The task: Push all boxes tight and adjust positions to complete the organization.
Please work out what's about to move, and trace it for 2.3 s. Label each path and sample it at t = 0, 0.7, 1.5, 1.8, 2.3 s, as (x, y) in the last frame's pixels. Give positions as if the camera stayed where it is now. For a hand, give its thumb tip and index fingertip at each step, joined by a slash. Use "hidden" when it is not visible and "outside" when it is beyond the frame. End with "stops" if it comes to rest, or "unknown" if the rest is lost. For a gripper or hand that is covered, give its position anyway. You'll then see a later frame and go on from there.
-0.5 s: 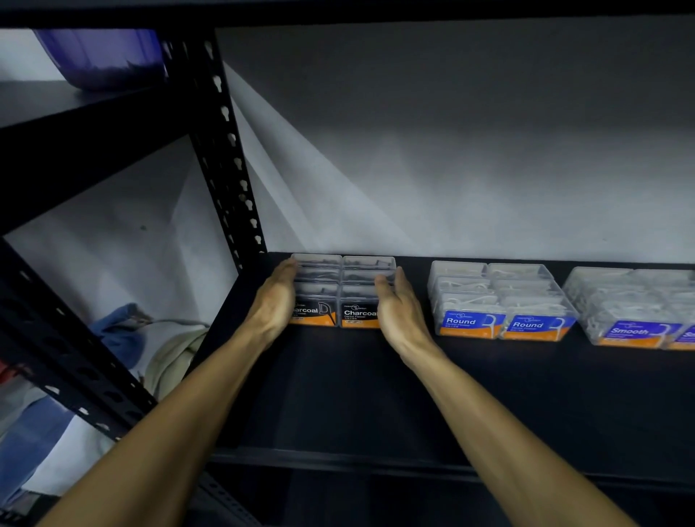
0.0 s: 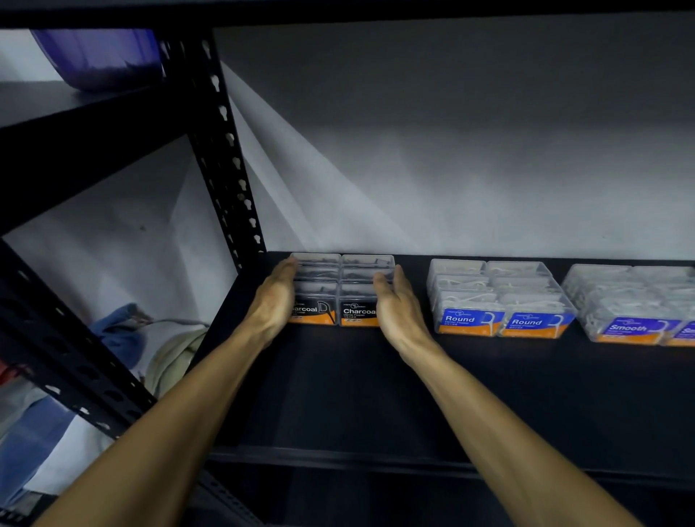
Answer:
left hand: (292, 256)/(305, 259) (317, 312)/(314, 236) (316, 315)/(329, 247) (317, 315)/(328, 247) (319, 318)/(332, 242)
right hand: (378, 273)/(395, 264) (356, 308)/(368, 240) (357, 317)/(358, 256) stops

